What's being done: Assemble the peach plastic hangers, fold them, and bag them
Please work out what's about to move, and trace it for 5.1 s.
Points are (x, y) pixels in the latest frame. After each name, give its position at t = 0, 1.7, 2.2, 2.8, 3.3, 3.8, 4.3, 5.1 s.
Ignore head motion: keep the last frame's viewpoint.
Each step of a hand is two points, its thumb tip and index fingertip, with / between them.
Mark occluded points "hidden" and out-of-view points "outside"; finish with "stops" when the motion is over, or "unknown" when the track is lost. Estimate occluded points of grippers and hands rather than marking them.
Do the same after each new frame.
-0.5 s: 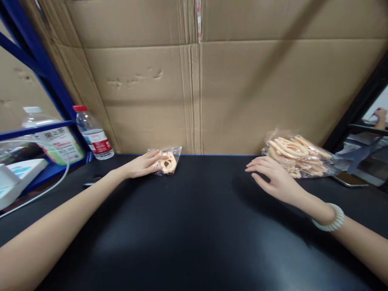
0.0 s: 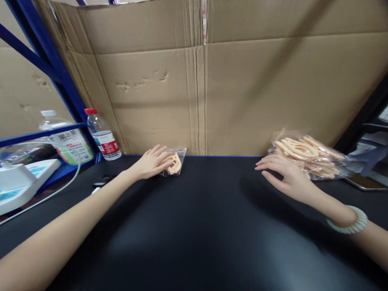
sealed bag of folded peach hangers: (172, 162) (164, 161) stops
clear plastic bag: hidden (307, 146) (308, 144) (280, 145) (237, 185) (237, 186) (238, 187) (235, 192)
bunch of folded peach hangers: hidden (307, 146) (307, 144) (280, 146) (236, 190) (237, 190) (234, 187) (226, 191)
left hand: (172, 164)/(176, 155) (296, 138)/(291, 140) (296, 136)/(290, 138) (278, 142)/(275, 144) (220, 169)/(214, 163) (236, 228)/(250, 201) (221, 202)/(218, 198) (211, 198)/(210, 171)
right hand: (263, 172)/(256, 171) (330, 144)/(330, 144) (331, 137)/(331, 137) (297, 144)/(294, 147) (268, 165)/(280, 186) (262, 179)/(249, 167) (264, 196)/(251, 190) (247, 185)/(241, 194)

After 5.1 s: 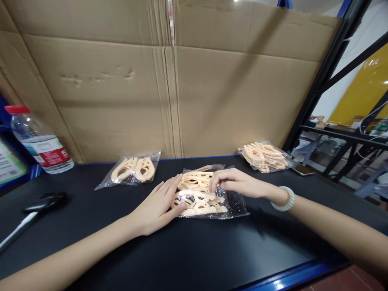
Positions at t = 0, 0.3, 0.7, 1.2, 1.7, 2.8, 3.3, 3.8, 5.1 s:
clear plastic bag: (207, 194) (207, 193) (207, 194) (209, 197) (209, 200) (204, 199) (201, 203) (187, 206) hidden
bunch of folded peach hangers: (199, 194) (198, 194) (197, 196) (197, 196) (198, 197) (199, 200) (212, 186) (232, 150) (209, 171)
left hand: (185, 204)/(184, 176) (185, 205)/(184, 177) (186, 205)/(184, 177) (186, 208)/(183, 178) (177, 187)/(175, 195) (174, 189)/(172, 198) (174, 190)/(171, 199) (159, 195)/(150, 203) unknown
right hand: (218, 186)/(213, 195) (209, 197)/(202, 201) (199, 202)/(190, 193) (203, 203)/(197, 192) (200, 209)/(196, 191) (195, 204)/(193, 194) (209, 182)/(211, 181) (234, 150)/(229, 149) (222, 169)/(218, 165)

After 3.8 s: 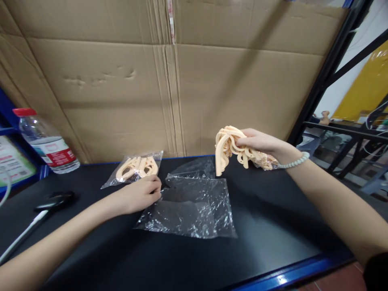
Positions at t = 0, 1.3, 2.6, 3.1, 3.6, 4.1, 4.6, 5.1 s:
clear plastic bag: (191, 204) hidden (147, 160) stops
bunch of folded peach hangers: (235, 148) (212, 169) (198, 161) stops
peach folding hanger body: hidden hidden (186, 170) (194, 189) (199, 195) (187, 189) (182, 186) (198, 210)
peach hanger end piece: hidden hidden hidden hidden hidden hidden (233, 168) (233, 182)
right hand: (237, 148)/(231, 147) (225, 167)/(220, 163) (197, 175)/(194, 172) (217, 194)/(211, 196) (217, 200)/(213, 198) (218, 190)/(216, 189) (223, 176)/(227, 174) (215, 191)/(214, 191)

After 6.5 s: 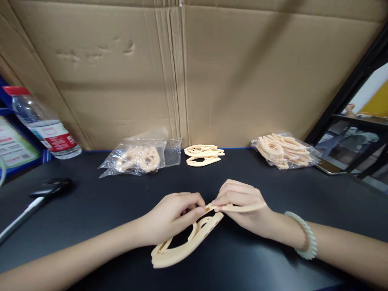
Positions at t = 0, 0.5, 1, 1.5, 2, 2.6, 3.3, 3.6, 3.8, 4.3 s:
peach folding hanger body: (187, 242) (185, 254) (180, 247) (184, 201) (190, 196) (193, 195) (197, 199) (196, 200) (195, 199) (191, 195)
peach hanger end piece: (241, 208) (251, 259) (268, 264) (236, 172) (242, 173) stops
curved peach hanger arm: hidden hidden hidden hidden hidden hidden (213, 197) (218, 198) (219, 196) (233, 195)
left hand: (206, 209)/(203, 219) (208, 217)/(198, 231) (209, 215)/(195, 234) (191, 175)/(196, 178) (192, 179)/(195, 173) (196, 186)/(196, 169) (201, 195)/(196, 166) (201, 195)/(197, 168) (200, 194)/(197, 170) (198, 187)/(197, 180)
right hand: (219, 206)/(212, 209) (220, 228)/(227, 232) (231, 231)/(232, 237) (249, 183)/(241, 179) (240, 180)/(220, 173) (242, 178)/(229, 181) (220, 214)/(210, 208) (221, 217)/(213, 208) (220, 220)/(215, 210) (222, 207)/(223, 208)

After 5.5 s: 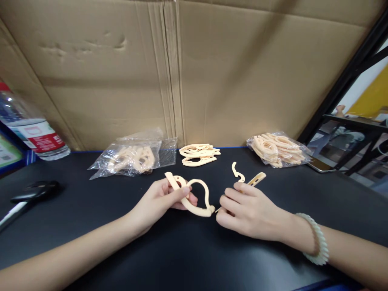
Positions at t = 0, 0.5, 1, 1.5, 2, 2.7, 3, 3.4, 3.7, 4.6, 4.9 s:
peach folding hanger body: (187, 198) (185, 193) (185, 193) (185, 192) (186, 196) (191, 203) (189, 208) (181, 194) (198, 201) (173, 219) (168, 213)
curved peach hanger arm: (244, 191) (231, 164) (227, 175) (232, 171) stops
peach hanger end piece: hidden hidden hidden hidden hidden hidden hidden (225, 196) (228, 212) (214, 216) (225, 186)
peach hanger hook: (202, 188) (199, 183) (199, 183) (199, 183) (201, 189) (206, 205) (207, 219) (176, 240) (175, 241) (172, 244) (170, 223)
left hand: (194, 188)/(193, 197) (193, 184)/(190, 188) (192, 184)/(190, 189) (192, 183)/(189, 188) (194, 184)/(193, 187) (198, 200)/(202, 185) (198, 199)/(200, 180) (188, 190)/(194, 180) (194, 203)/(199, 198) (191, 197)/(191, 207) (190, 185)/(187, 196)
right hand: (221, 208)/(226, 216) (237, 181)/(226, 184) (232, 189)/(226, 186) (244, 181)/(238, 176) (232, 182)/(220, 175) (220, 213)/(205, 193) (220, 206)/(203, 191) (219, 185)/(214, 179) (214, 201)/(211, 208) (222, 218)/(213, 218) (234, 186)/(221, 188)

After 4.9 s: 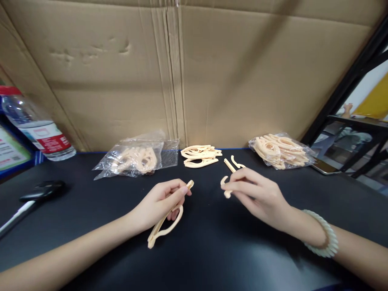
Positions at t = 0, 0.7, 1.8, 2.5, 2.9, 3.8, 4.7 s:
peach folding hanger body: (170, 213) (173, 204) (187, 212) (182, 202) (192, 210) (195, 197) (193, 185)
peach hanger end piece: (226, 187) (246, 165) (249, 164) stops
peach hanger hook: (172, 223) (185, 204) (225, 210) (229, 219) (225, 176) (223, 169) (220, 171)
left hand: (192, 186)/(189, 196) (186, 177)/(180, 181) (205, 227)/(211, 222) (204, 228)/(200, 241) (202, 225)/(201, 233) (196, 217)/(199, 201) (195, 215)/(203, 201)
right hand: (235, 187)/(222, 189) (251, 173)/(236, 173) (216, 226)/(216, 220) (212, 236)/(220, 228) (224, 189)/(219, 178) (248, 168)/(241, 168) (226, 205)/(217, 184)

